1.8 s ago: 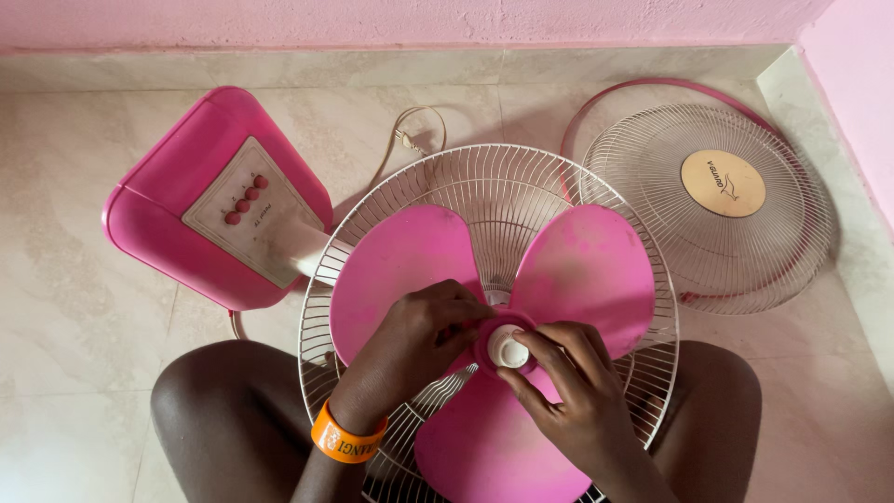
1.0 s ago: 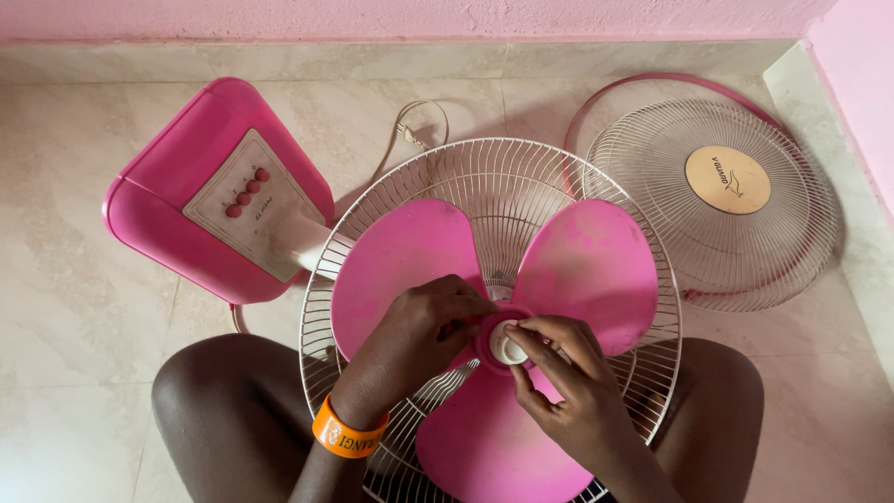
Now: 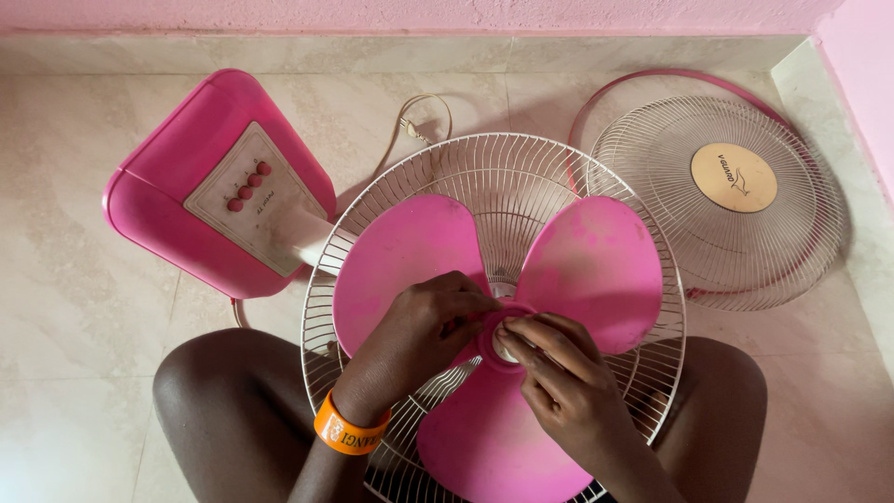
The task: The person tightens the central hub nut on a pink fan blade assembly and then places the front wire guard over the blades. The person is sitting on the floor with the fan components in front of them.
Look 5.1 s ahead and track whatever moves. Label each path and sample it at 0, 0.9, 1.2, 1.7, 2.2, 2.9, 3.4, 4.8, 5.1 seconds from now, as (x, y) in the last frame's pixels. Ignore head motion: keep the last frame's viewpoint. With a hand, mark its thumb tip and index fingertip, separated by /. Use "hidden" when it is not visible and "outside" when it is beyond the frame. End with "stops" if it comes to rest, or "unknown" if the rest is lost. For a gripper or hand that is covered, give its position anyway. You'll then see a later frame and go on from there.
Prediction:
right hand: (528, 368)/(502, 329) (518, 354)/(503, 339) (519, 352)/(504, 341) (516, 364)/(528, 322) (506, 363)/(522, 326) (517, 362)/(527, 319) (520, 377)/(543, 321) (521, 366)/(517, 324) (527, 362)/(515, 326)

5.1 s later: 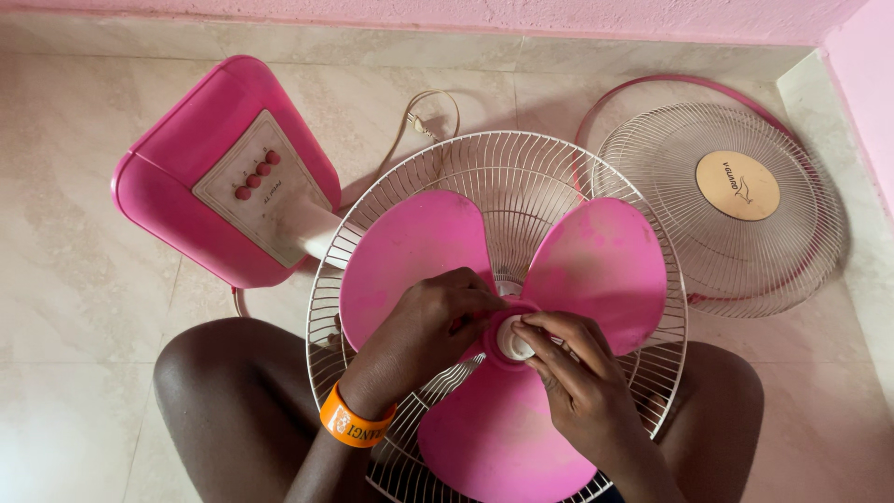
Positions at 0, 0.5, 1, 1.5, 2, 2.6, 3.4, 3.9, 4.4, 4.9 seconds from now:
right hand: (528, 361)/(518, 324) (546, 359)/(514, 329) (548, 361)/(509, 334) (560, 352)/(523, 316) (505, 368)/(534, 326) (515, 365)/(526, 323) (528, 355)/(511, 324) (542, 356)/(509, 324) (526, 367)/(540, 322) (514, 362)/(526, 323)

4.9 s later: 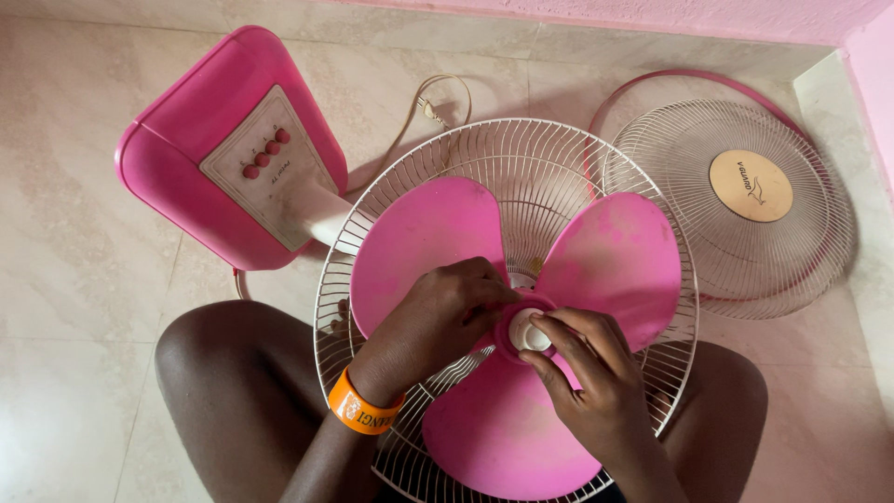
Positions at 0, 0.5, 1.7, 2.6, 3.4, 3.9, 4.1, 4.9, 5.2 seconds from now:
right hand: (523, 357)/(538, 319) (533, 357)/(529, 322) (568, 350)/(548, 310) (529, 350)/(547, 318) (532, 355)/(539, 317) (538, 353)/(532, 318) (541, 353)/(533, 321) (541, 365)/(536, 316) (522, 352)/(555, 314)

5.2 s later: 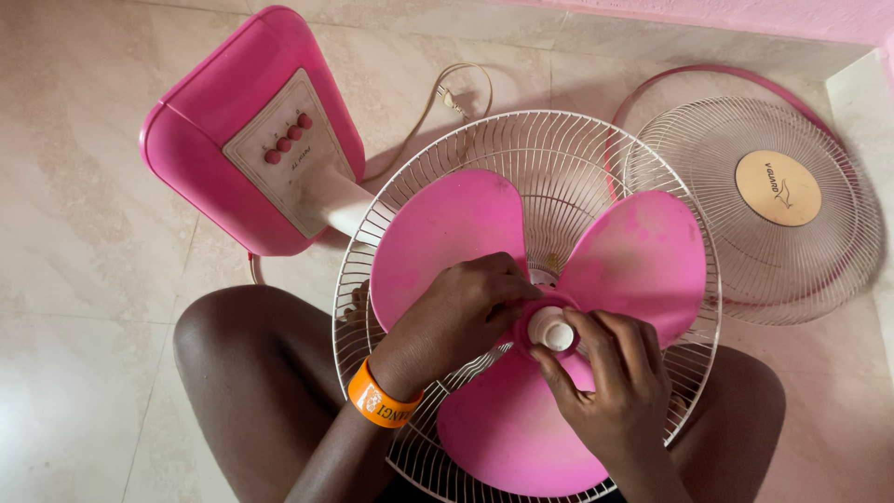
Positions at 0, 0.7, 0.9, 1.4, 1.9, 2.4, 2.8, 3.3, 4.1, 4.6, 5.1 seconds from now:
right hand: (535, 349)/(571, 313) (544, 350)/(559, 309) (546, 350)/(557, 310) (558, 350)/(548, 312) (571, 357)/(547, 314) (534, 344)/(574, 311) (540, 345)/(567, 308) (548, 349)/(561, 310) (560, 351)/(546, 316) (574, 357)/(550, 311) (548, 336)/(599, 310)

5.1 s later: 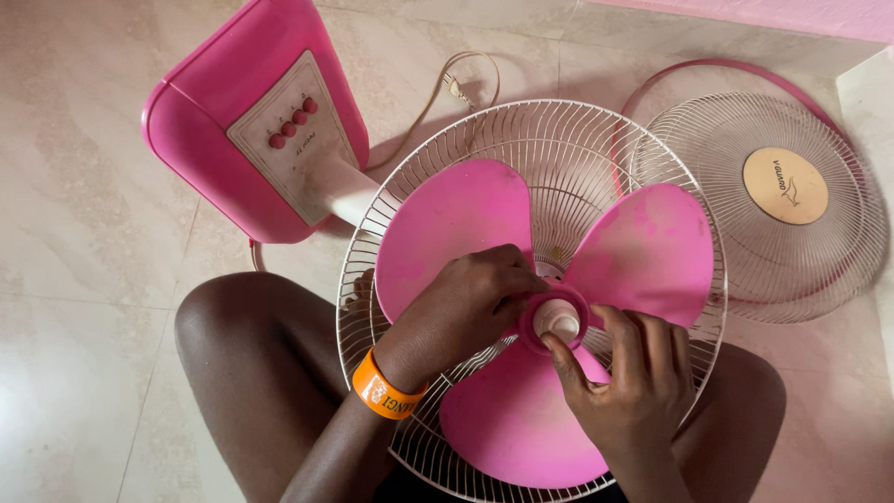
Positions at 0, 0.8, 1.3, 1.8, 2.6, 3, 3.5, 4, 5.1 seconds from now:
right hand: (551, 333)/(603, 308) (556, 334)/(582, 315) (559, 341)/(574, 302) (567, 344)/(561, 304) (564, 326)/(552, 312) (567, 322)/(550, 308) (544, 342)/(566, 301) (551, 343)/(561, 305) (549, 332)/(581, 311)

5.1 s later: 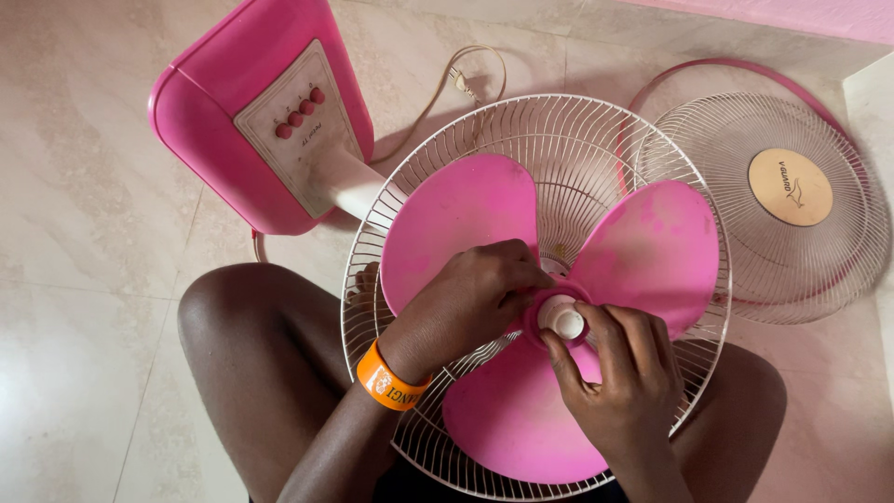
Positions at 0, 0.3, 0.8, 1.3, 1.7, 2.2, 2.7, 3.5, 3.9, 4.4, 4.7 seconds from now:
left hand: (532, 309)/(546, 293) (532, 303)/(549, 284) (536, 304)/(549, 283) (534, 303)/(546, 283) (533, 303)/(545, 285) (535, 301)/(547, 281) (532, 300)/(544, 279) (534, 300)/(546, 279) (525, 280)/(545, 261) (465, 216)/(474, 200) (429, 191)/(435, 178)
right hand: (552, 330)/(584, 309) (554, 336)/(578, 301) (554, 340)/(569, 299) (556, 341)/(558, 300) (565, 336)/(554, 301) (568, 344)/(558, 301) (547, 332)/(584, 301) (562, 336)/(566, 295) (631, 318)/(651, 267) (637, 308)/(653, 270) (608, 327)/(608, 289)

